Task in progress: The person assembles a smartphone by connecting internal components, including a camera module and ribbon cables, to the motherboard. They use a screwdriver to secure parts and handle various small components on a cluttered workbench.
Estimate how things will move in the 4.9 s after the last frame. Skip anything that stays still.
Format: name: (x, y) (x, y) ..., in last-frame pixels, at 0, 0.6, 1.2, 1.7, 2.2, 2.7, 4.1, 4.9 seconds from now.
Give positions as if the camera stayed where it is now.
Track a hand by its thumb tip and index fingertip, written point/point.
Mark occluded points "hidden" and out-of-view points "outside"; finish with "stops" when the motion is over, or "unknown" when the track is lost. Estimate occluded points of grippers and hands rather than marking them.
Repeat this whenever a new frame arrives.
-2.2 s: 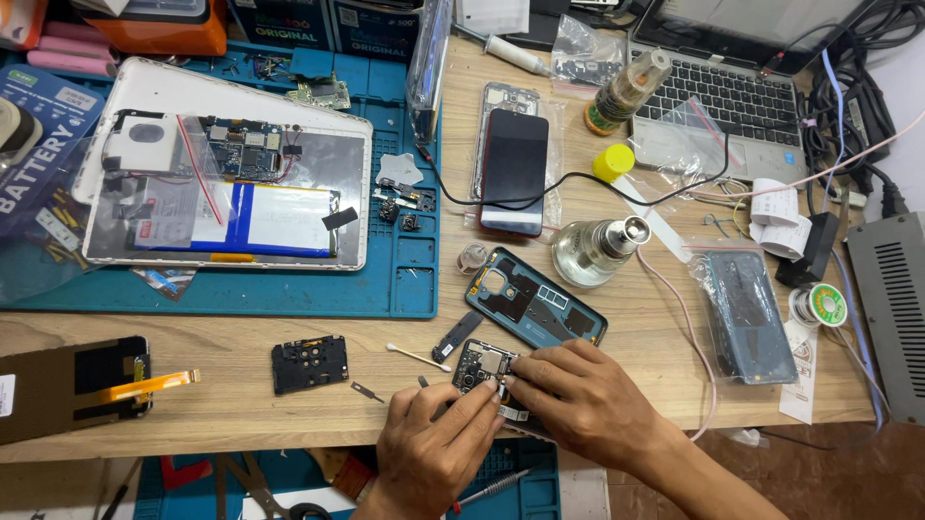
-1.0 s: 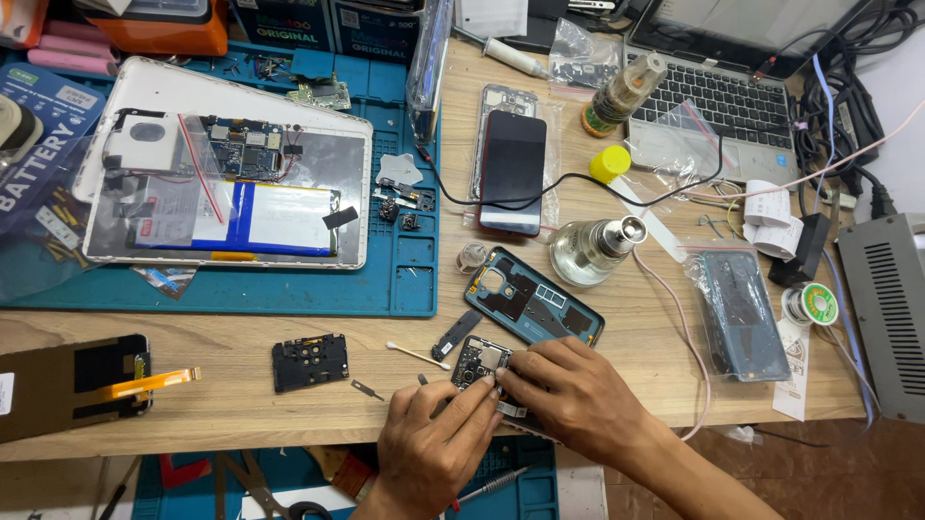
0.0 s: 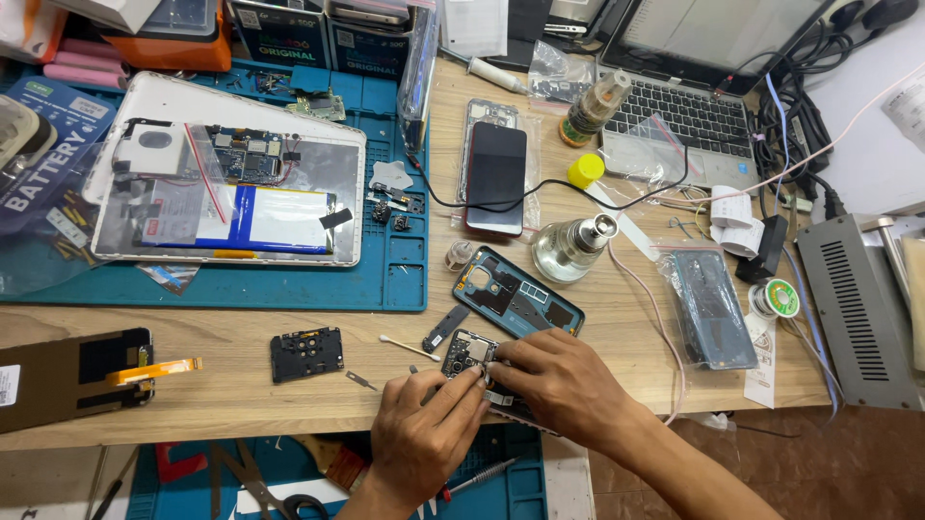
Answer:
opened smartphone chassis: (481, 363) (478, 360) (481, 369) (516, 393) (497, 397) (500, 395) (515, 412) (466, 455)
left hand: (485, 399)/(483, 379) (484, 394)/(481, 379) (484, 400)/(481, 385) (468, 407)/(476, 385) (445, 423)/(460, 401) (438, 420)/(450, 400) (476, 440)/(409, 349) (467, 453)/(462, 428)
right hand: (489, 390)/(491, 373) (492, 376)/(489, 368) (500, 377)/(488, 364) (538, 459)/(561, 418) (482, 462)/(499, 397) (506, 446)/(517, 395) (572, 444)/(568, 439) (488, 500)/(496, 479)

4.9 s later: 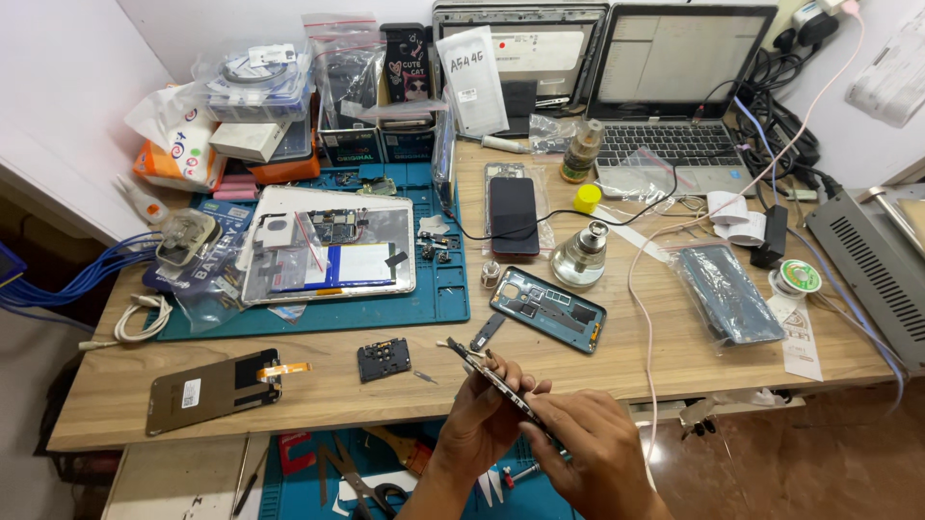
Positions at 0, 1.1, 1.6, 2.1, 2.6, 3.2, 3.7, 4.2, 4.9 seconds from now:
silver screwdriver with red cap: (523, 474) (523, 474) (672, 479) (574, 347) stops
pink charging cable: (630, 274) (641, 291) (632, 278) stops
left hand: (504, 390)/(499, 376) (478, 385)/(482, 377) (484, 379)/(492, 378) (491, 377)/(490, 364) (495, 375)/(504, 361) (498, 375)/(511, 365) (500, 376)/(510, 366) (501, 375)/(514, 364) (503, 375)/(517, 363)
right hand: (523, 422)/(527, 404) (548, 479)/(531, 450) (656, 489)/(658, 466) (540, 368)/(558, 346) (537, 362)/(554, 343) (537, 363)/(555, 346) stops

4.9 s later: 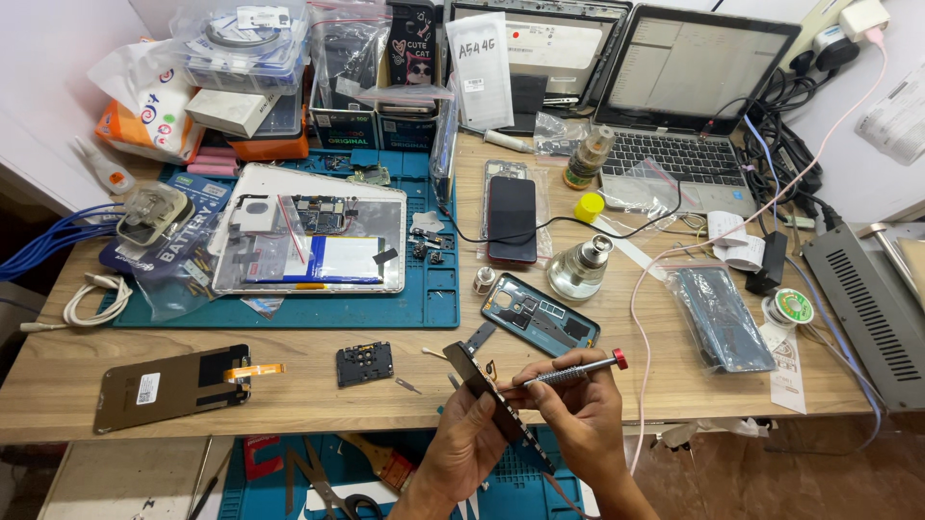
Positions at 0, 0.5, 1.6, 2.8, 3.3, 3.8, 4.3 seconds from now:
opened smartphone chassis: (494, 402) (496, 403) (501, 408) (492, 402) (513, 425) (546, 420) (543, 411)
silver screwdriver with red cap: (574, 371) (572, 371) (574, 373) (557, 434) (572, 516) (588, 491) (585, 475)
left hand: (495, 392)/(510, 379) (493, 394)/(506, 379) (494, 393)/(511, 380) (498, 408)/(501, 393) (509, 438)/(531, 379) (490, 471)/(500, 431) (484, 471)/(489, 432)
right hand: (537, 386)/(559, 370) (536, 386)/(559, 370) (538, 387)/(560, 370) (532, 448)/(545, 431) (581, 477)/(570, 452) (591, 448)/(585, 437) (585, 434)/(580, 424)

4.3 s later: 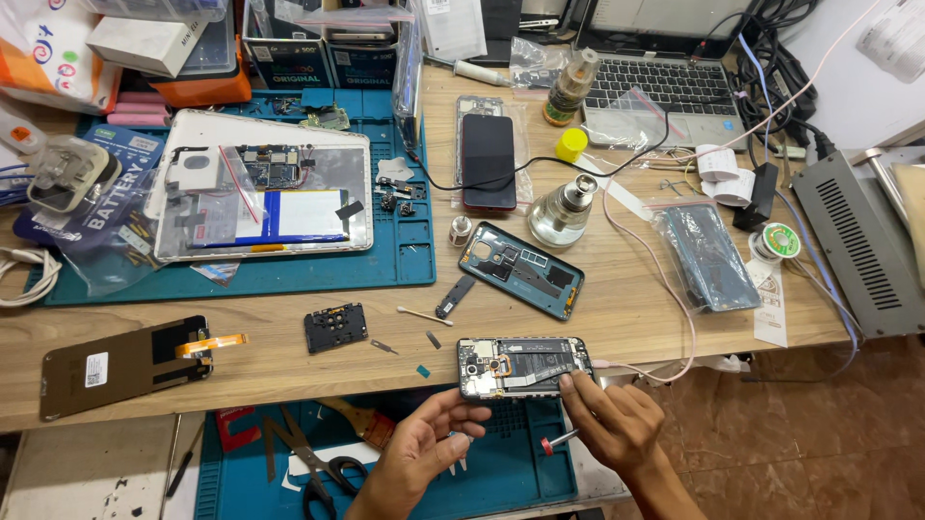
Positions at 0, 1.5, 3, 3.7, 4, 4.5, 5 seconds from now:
opened smartphone chassis: (525, 367) (520, 347) stops
black motherboard cover plate: (335, 326) (332, 328) (481, 385) (478, 378) (464, 363) (463, 363) (461, 377)
silver screwdriver with red cap: (568, 436) (489, 475) (500, 473) stops
left hand: (465, 433)/(471, 391) (335, 367)/(314, 311) (468, 415)/(458, 346) (455, 411)/(435, 331) (439, 385)/(436, 335) (439, 383)/(439, 339) (455, 416)/(451, 365)
right hand: (568, 390)/(563, 380) (499, 487)/(500, 450) (525, 384)/(461, 385) (510, 389)/(470, 366) (460, 398)/(486, 341) (457, 406)/(516, 320) (462, 419)/(506, 324)

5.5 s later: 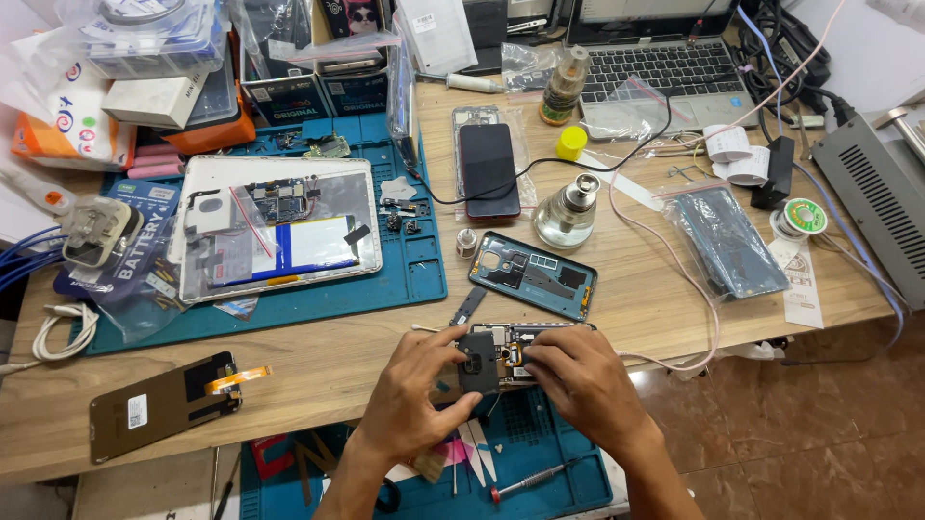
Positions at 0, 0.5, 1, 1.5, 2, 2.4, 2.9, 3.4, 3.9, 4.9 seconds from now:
left hand: (478, 397)/(464, 356) (481, 394)/(468, 353) (482, 394)/(467, 353) (490, 395)/(475, 350) (489, 394)/(474, 324) (490, 392)/(473, 319) (489, 391)/(476, 319) (491, 389)/(487, 334) (491, 388)/(490, 333) (488, 388)/(464, 303)
right hand: (528, 367)/(528, 354) (522, 367)/(518, 354) (526, 360)/(525, 357) (523, 364)/(523, 357) (520, 372)/(516, 356) (517, 373)/(509, 351) (514, 376)/(523, 363) (511, 382)/(514, 362) (513, 384)/(514, 357) (499, 384)/(500, 351)

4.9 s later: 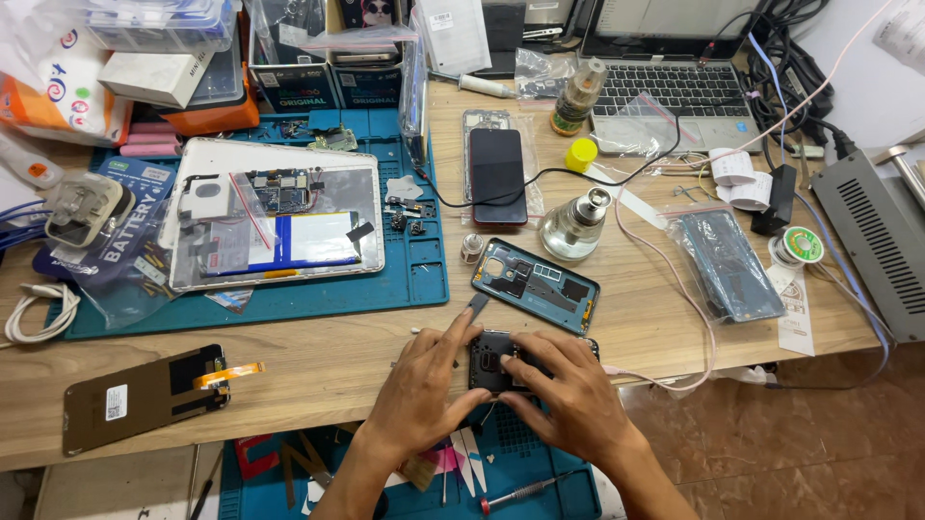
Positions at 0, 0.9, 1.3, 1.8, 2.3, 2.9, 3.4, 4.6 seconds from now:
left hand: (488, 397)/(469, 309) (479, 401)/(459, 311) (479, 401)/(460, 313) (480, 397)/(465, 317) (479, 397)/(463, 315) (479, 390)/(465, 313) (477, 382)/(473, 355) (459, 385)/(470, 356)
right hand: (501, 395)/(505, 361) (491, 392)/(485, 344) (492, 392)/(488, 340) (488, 394)/(487, 338) (494, 395)/(500, 324) (492, 393)/(491, 354) (490, 386)/(485, 358) (481, 398)/(477, 389)

